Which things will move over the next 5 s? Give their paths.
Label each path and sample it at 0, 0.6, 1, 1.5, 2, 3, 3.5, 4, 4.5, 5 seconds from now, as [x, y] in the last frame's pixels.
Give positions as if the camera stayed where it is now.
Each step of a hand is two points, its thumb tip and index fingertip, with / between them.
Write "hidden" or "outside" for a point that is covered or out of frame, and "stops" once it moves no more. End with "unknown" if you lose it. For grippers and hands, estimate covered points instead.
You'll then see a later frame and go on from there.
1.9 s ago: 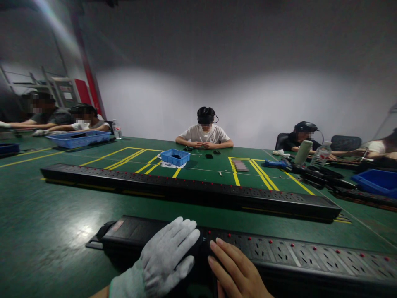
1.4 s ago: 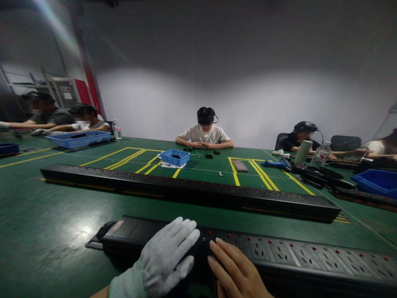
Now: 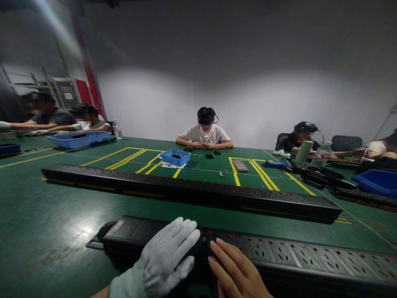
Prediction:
long black power strip with red indicator lights: [262, 261] [262, 261] [262, 261] [262, 261] [256, 258] [263, 256] [282, 260] [279, 254] [279, 253] [281, 257]
black plug with cable: hidden hidden hidden hidden hidden hidden [254, 248] [228, 230] [220, 235] [220, 238]
left hand: [184, 254]/[196, 234] [184, 253]/[196, 233] [185, 254]/[197, 234] [186, 248]/[191, 223] [193, 263]/[187, 220] [191, 262]/[197, 232] [191, 259]/[203, 235] [189, 252]/[199, 229] stops
right hand: [227, 273]/[209, 261] [227, 272]/[209, 260] [222, 272]/[209, 262] [223, 272]/[209, 260] [220, 270]/[207, 260] [235, 250]/[221, 237] [264, 248]/[244, 233] [223, 228]/[219, 221] [227, 244]/[214, 229] [224, 252]/[217, 228]

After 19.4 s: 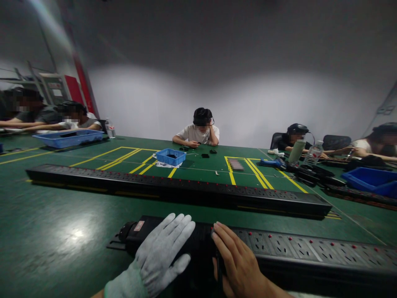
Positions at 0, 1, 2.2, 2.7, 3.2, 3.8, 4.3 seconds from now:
long black power strip with red indicator lights: [275, 253] [275, 253] [275, 253] [275, 253] [275, 253] [275, 253] [263, 248]
black plug with cable: [212, 237] [214, 237] [214, 235] [213, 237] [215, 234] [215, 220] [194, 227]
left hand: [184, 250]/[193, 225] [186, 252]/[193, 226] [186, 251]/[189, 223] [186, 253]/[188, 223] [186, 252]/[184, 218] [187, 250]/[184, 216] [184, 251]/[174, 212]
right hand: [225, 258]/[211, 236] [226, 257]/[212, 236] [225, 255]/[213, 236] [225, 253]/[212, 235] [226, 244]/[212, 236] [229, 229]/[216, 223] [199, 231]/[189, 222]

